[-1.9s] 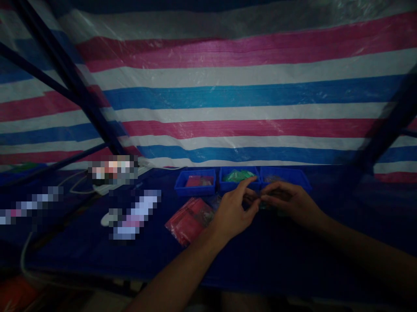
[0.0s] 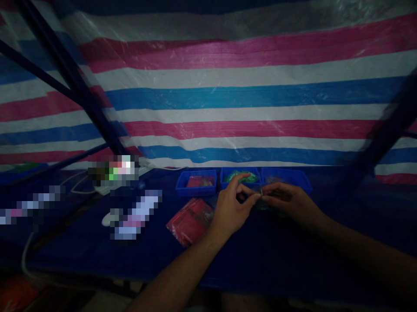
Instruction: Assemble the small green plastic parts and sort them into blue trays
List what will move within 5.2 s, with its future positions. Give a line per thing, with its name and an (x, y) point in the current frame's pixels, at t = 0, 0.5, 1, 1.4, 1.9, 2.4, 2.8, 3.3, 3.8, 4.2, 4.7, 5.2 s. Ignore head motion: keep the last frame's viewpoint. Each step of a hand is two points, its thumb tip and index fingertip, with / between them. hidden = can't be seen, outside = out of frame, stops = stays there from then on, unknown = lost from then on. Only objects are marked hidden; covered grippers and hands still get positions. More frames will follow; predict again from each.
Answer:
small clear bag of metal parts: (260, 192) (262, 187) (259, 194) (255, 194) (271, 180) hidden hidden hidden hidden hidden hidden hidden
small bag of green parts: hidden (265, 205) (265, 205) (265, 205) (263, 200) (261, 195) (260, 192) (262, 186) (256, 190) (261, 191) (255, 196) (256, 189)
left hand: (259, 196)/(252, 176) (258, 193)/(254, 180) (263, 198)/(265, 191) (258, 199)/(255, 182) (278, 230)/(277, 210) (260, 208)/(265, 201) (260, 199)/(260, 185) (258, 198)/(260, 185) (255, 196)/(260, 186) (256, 195)/(257, 185) (259, 201)/(262, 193) (259, 196)/(252, 183)
right hand: (265, 200)/(262, 194) (269, 192)/(272, 192) (265, 203)/(260, 198) (267, 203)/(258, 196) (271, 191)/(267, 181) (271, 191)/(267, 180) (265, 201)/(262, 192) (269, 193)/(273, 186) (269, 197)/(268, 184) (269, 194)/(271, 191) (267, 201)/(263, 199) (267, 198)/(268, 192)

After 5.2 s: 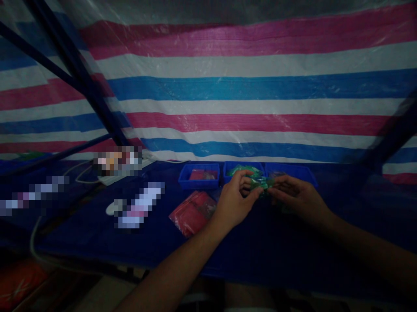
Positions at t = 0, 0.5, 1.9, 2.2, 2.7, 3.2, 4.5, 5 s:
small bag of green parts: (260, 183) (259, 186) (255, 183) (259, 181) (262, 164) (253, 170) stops
small bag of green parts: (286, 205) (286, 205) hidden hidden hidden hidden (269, 184) (262, 182)
left hand: (263, 190)/(255, 177) (263, 194)/(261, 187) (260, 189)/(264, 187) (256, 187)/(263, 183) (278, 216)/(277, 204) (297, 249)/(297, 216) (273, 201)/(269, 181) (261, 188)/(265, 182)
right hand: (270, 192)/(271, 187) (272, 190)/(267, 187) (274, 196)/(266, 194) (273, 195)/(264, 188) (273, 185)/(267, 166) (273, 188)/(263, 176) (271, 188)/(273, 179) (272, 188)/(270, 178)

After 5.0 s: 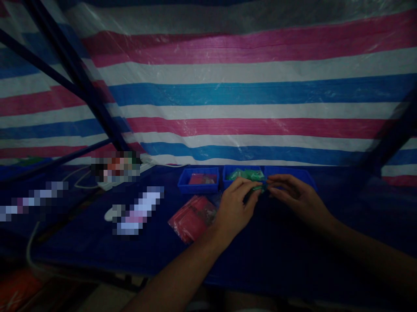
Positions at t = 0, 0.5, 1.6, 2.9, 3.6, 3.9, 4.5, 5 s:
small bag of green parts: (262, 186) (264, 185) (271, 182) (264, 184) (263, 189) (264, 185) (257, 185) (261, 188)
left hand: (261, 193)/(264, 186) (265, 196)/(264, 180) (272, 203)/(270, 184) (273, 204)/(268, 183) (258, 195)/(261, 183) (254, 192)/(263, 192) (271, 198)/(263, 189) (261, 192)/(265, 188)
right hand: (272, 192)/(270, 181) (273, 188)/(274, 183) (272, 192)/(273, 186) (271, 199)/(267, 190) (270, 196)/(270, 191) (273, 195)/(274, 196) (274, 197)/(269, 199) (275, 196)/(266, 195)

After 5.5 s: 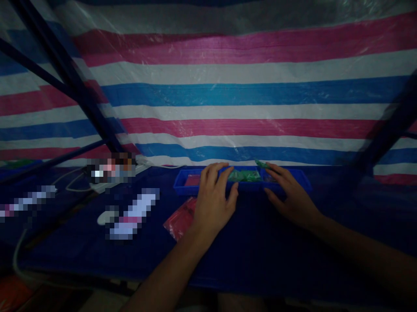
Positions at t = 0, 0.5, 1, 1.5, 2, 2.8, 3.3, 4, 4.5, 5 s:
small bag of green parts: (261, 166) (247, 172) (248, 175) stops
red packet in clear bag: (186, 219) (196, 220) (205, 220) (259, 194) (256, 190) (251, 198) (255, 190) (246, 180) (198, 174) (204, 178)
left hand: (237, 184)/(237, 169) (219, 232)/(214, 207) (197, 213)/(204, 205) (256, 185)/(260, 189) (261, 218)/(250, 172) (254, 203)/(252, 183) (252, 197)/(250, 178) (241, 186)/(234, 172) (192, 165)/(187, 156) (204, 174)/(203, 171)
right hand: (268, 191)/(264, 169) (254, 200)/(246, 175) (258, 199)/(254, 173) (258, 206)/(254, 197) (265, 200)/(262, 193) (261, 200)/(260, 198) (262, 199)/(261, 196) (266, 192)/(263, 192) (266, 194)/(261, 192) (264, 195)/(260, 195)

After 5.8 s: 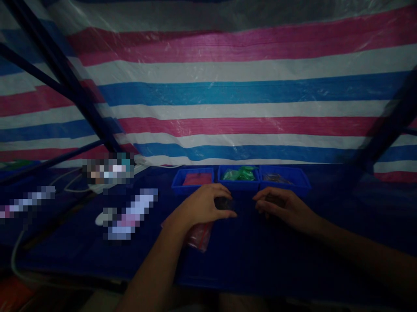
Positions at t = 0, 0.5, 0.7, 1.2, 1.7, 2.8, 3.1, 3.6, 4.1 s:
small clear bag of metal parts: (223, 204) (228, 198) (249, 198) (253, 195) (252, 198) (251, 199) (246, 201) (253, 198) (258, 190)
left hand: (237, 217)/(236, 201) (237, 202)/(243, 199) (248, 199)/(253, 197) (251, 208)/(256, 188) (255, 200)/(256, 195) (248, 196)/(256, 195) (247, 195)/(251, 194) (254, 203)/(251, 198) (252, 196)/(250, 186)
right hand: (259, 204)/(254, 202) (259, 204)/(255, 201) (258, 209)/(253, 193) (260, 196)/(260, 194) (259, 199)/(259, 198) (261, 203)/(260, 200) (261, 201)/(258, 196) (260, 200)/(258, 193) (262, 194)/(264, 191)

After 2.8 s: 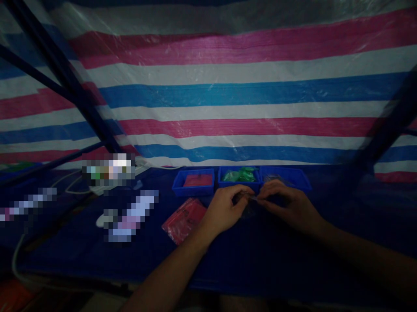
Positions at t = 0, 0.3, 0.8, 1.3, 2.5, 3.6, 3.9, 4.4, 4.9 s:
small clear bag of metal parts: (252, 200) (247, 202) (254, 199) (259, 191) (265, 175) (271, 177) stops
small clear bag of metal parts: hidden hidden hidden (248, 211) (249, 209) (253, 200) (254, 198) (257, 191) (255, 193)
left hand: (248, 197)/(257, 196) (248, 195)/(252, 194) (255, 204)/(252, 199) (252, 197)/(251, 187) (255, 200)/(252, 197) (261, 207)/(258, 191) (253, 199)/(255, 188) (254, 198)/(254, 192) (254, 196)/(258, 194)
right hand: (261, 204)/(260, 200) (262, 202)/(258, 197) (260, 201)/(259, 194) (263, 195)/(265, 192) (271, 187)/(265, 177) (261, 203)/(259, 196) (262, 201)/(259, 197) (264, 195)/(264, 191) (263, 199)/(259, 192)

